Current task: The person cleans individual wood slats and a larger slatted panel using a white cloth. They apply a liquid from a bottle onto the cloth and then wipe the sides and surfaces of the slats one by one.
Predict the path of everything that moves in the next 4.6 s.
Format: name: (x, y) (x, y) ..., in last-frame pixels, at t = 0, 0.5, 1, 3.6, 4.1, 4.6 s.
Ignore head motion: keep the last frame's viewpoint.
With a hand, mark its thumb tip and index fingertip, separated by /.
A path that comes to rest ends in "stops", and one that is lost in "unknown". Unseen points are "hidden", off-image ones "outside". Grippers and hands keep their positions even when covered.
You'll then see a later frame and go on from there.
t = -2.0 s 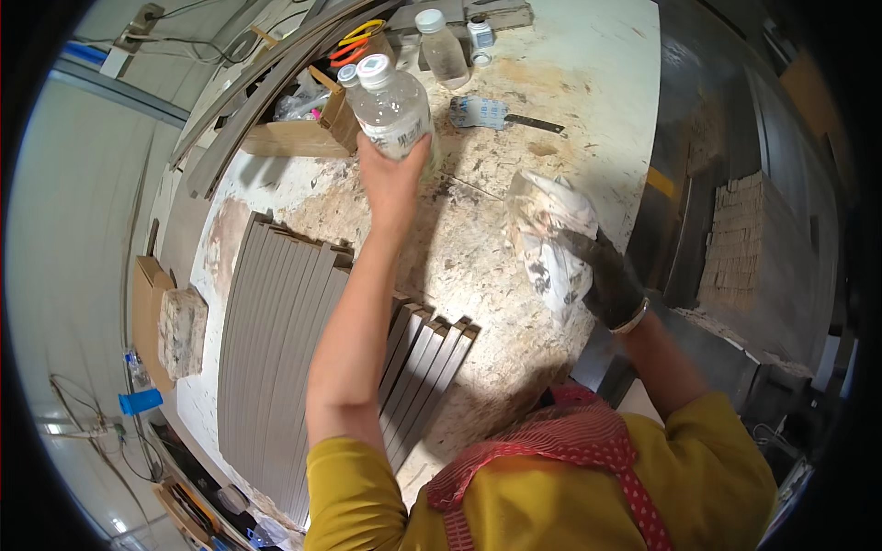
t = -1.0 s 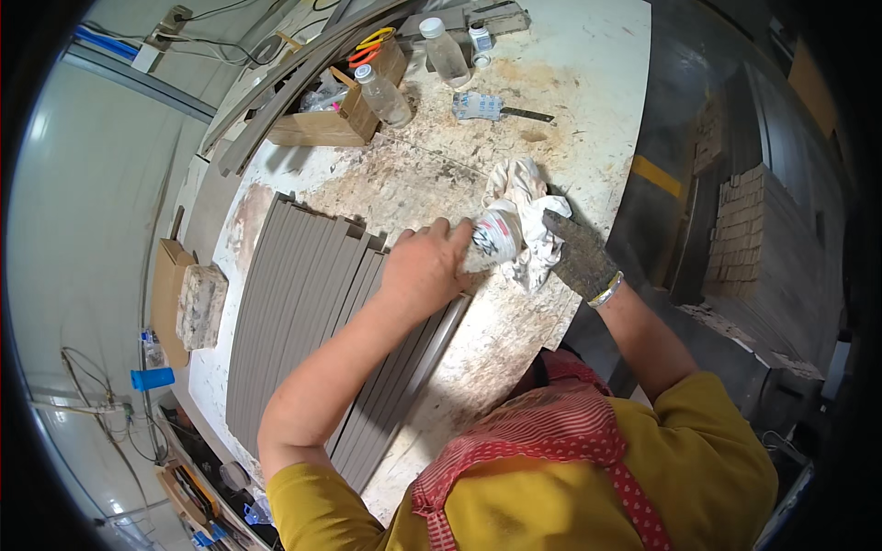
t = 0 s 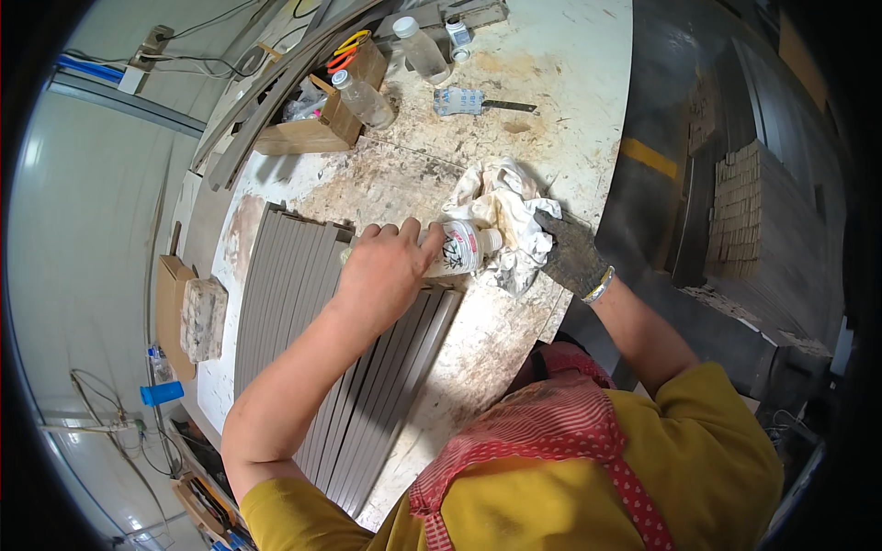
clear plastic bottle with printed label: (445, 249) (443, 222) (413, 91) (402, 95) stops
stained white cloth: (504, 223) (497, 204) (510, 156) (267, 269) (257, 303) (238, 353)
left hand: (409, 271)/(428, 231) (422, 251)/(420, 201) (437, 113)/(400, 91) (252, 411)/(240, 405) (231, 436)/(237, 416) (228, 443)/(231, 418)
right hand: (536, 218)/(528, 210) (531, 191)/(512, 186) (535, 186)/(532, 158) (263, 304)/(260, 287) (264, 319)/(260, 315) (249, 370)/(244, 368)

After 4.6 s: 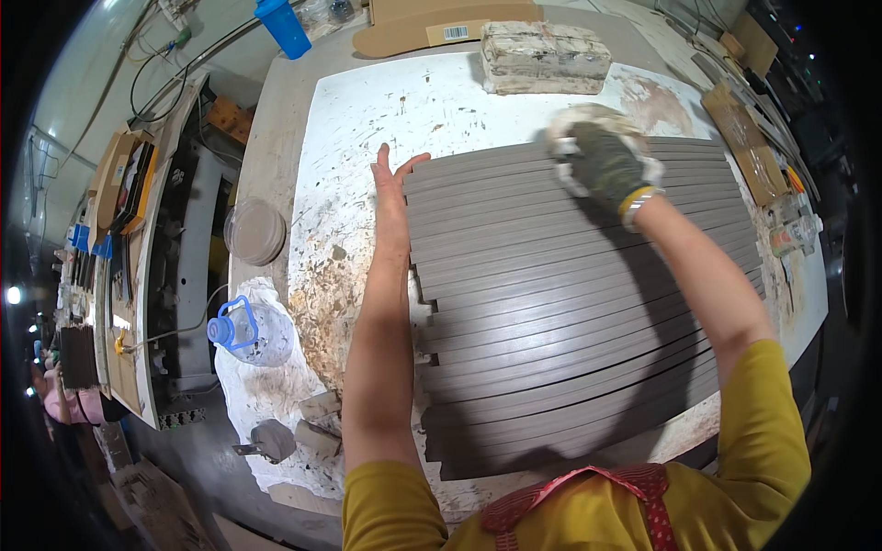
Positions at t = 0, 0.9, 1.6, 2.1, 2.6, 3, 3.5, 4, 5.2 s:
stained white cloth: (595, 142) (537, 143) (539, 203) (583, 233) (558, 262) (681, 290) (740, 291) (766, 304) (784, 313)
stack of gray wood slats: (572, 296) (572, 296) (572, 296) (572, 296) (572, 296) (572, 296) (572, 296) (572, 296) (623, 300)
single gray wood slat: (599, 442) (599, 442) (599, 442) (599, 442) (599, 442) (599, 442) (599, 442) (599, 442) (679, 421)
left hand: (370, 162)/(394, 145) (381, 156)/(387, 145) (380, 151)/(387, 140) (393, 276)/(390, 254) (410, 272)/(412, 249) (402, 411)/(406, 367) (414, 400)/(397, 365) (390, 383)/(364, 351) (616, 149)/(585, 133)
right hand: (558, 161)/(553, 150) (488, 176)/(499, 169) (529, 235)/(525, 212) (569, 273)/(572, 241) (548, 298)/(541, 276) (647, 316)/(642, 294) (724, 295)/(719, 290) (765, 303)/(770, 291) (717, 383)/(694, 407)

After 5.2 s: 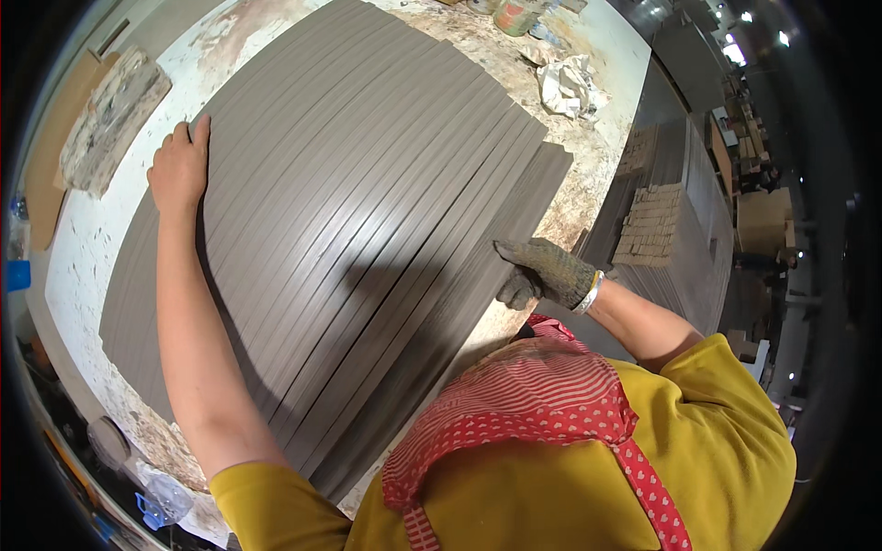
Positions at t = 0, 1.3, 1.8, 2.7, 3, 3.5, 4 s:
stack of gray wood slats: (338, 227) (339, 228) (341, 228) (323, 289) (302, 298) (296, 341) (296, 341)
single gray wood slat: (475, 314) (500, 300) (501, 297) (433, 368) (407, 353) (426, 385) (387, 336)
left hand: (206, 120)/(184, 130) (463, 378)/(465, 303) (464, 380)/(462, 314) (425, 374)/(428, 355) (410, 365)/(409, 352) (443, 403)/(437, 383) (484, 366)/(472, 344)
right hand: (499, 239)/(496, 275) (512, 277)/(499, 282) (509, 271)/(497, 280) (517, 245)/(490, 258) (516, 251)/(491, 262) (564, 302)/(530, 289) (553, 205)/(540, 177)

